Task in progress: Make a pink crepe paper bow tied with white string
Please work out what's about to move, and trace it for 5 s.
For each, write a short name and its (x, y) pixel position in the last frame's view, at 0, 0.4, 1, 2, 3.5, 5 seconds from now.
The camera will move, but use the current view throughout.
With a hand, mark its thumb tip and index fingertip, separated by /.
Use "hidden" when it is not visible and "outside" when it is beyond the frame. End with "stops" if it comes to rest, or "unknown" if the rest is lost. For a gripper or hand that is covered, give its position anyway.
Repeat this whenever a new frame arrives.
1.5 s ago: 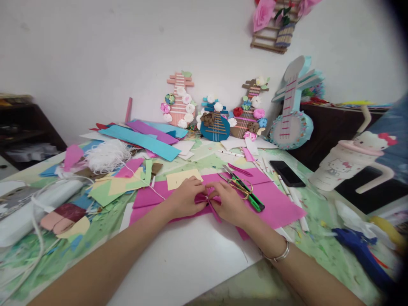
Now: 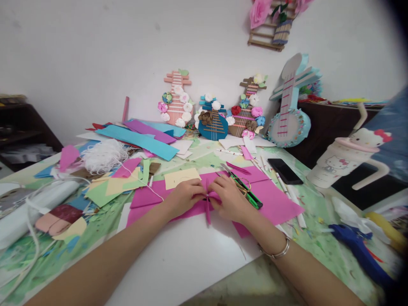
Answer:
short white string: (208, 196) (208, 196) (209, 197) (206, 194) (202, 191) (203, 203)
left hand: (206, 195)/(208, 198) (206, 194)/(208, 197) (209, 198)/(209, 201) (203, 195)/(203, 199) (188, 195)/(200, 185) (200, 210)/(204, 198)
right hand: (213, 197)/(210, 195) (212, 198)/(209, 199) (212, 198)/(216, 207) (213, 192)/(211, 199) (216, 189)/(208, 178) (206, 206)/(208, 205)

